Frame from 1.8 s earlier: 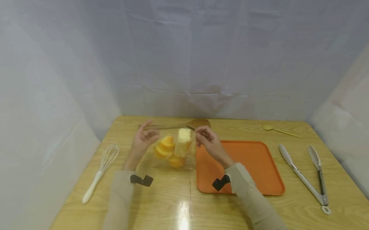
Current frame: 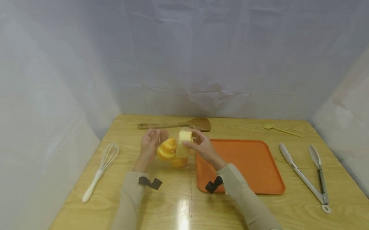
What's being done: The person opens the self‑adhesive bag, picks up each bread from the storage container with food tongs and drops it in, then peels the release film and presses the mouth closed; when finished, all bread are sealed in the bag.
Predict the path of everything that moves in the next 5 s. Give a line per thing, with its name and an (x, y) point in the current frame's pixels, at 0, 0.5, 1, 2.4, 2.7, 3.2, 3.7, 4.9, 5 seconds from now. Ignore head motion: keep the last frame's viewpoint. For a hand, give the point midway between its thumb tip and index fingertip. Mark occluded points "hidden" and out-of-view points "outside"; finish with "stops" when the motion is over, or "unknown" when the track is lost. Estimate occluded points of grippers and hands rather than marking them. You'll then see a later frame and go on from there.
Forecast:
clear plastic bag of bread: (175, 149) (175, 150) (173, 142) (178, 148) (177, 151) (177, 151) stops
left hand: (156, 131) (154, 130) (151, 125) (156, 128) (156, 130) (154, 129) (152, 128) (147, 132) (147, 132)
right hand: (179, 136) (185, 131) (189, 128) (193, 126) (191, 129) (194, 128) (187, 130) (190, 136) (192, 138)

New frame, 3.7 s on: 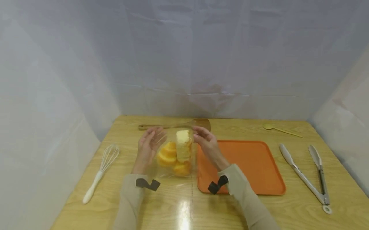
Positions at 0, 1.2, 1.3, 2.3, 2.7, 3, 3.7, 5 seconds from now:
left hand: (153, 129) (148, 133) (147, 133) (150, 133) (148, 134) (147, 135) (150, 134) (155, 134)
right hand: (188, 131) (191, 137) (192, 139) (197, 132) (197, 134) (196, 138) (186, 140) (179, 141)

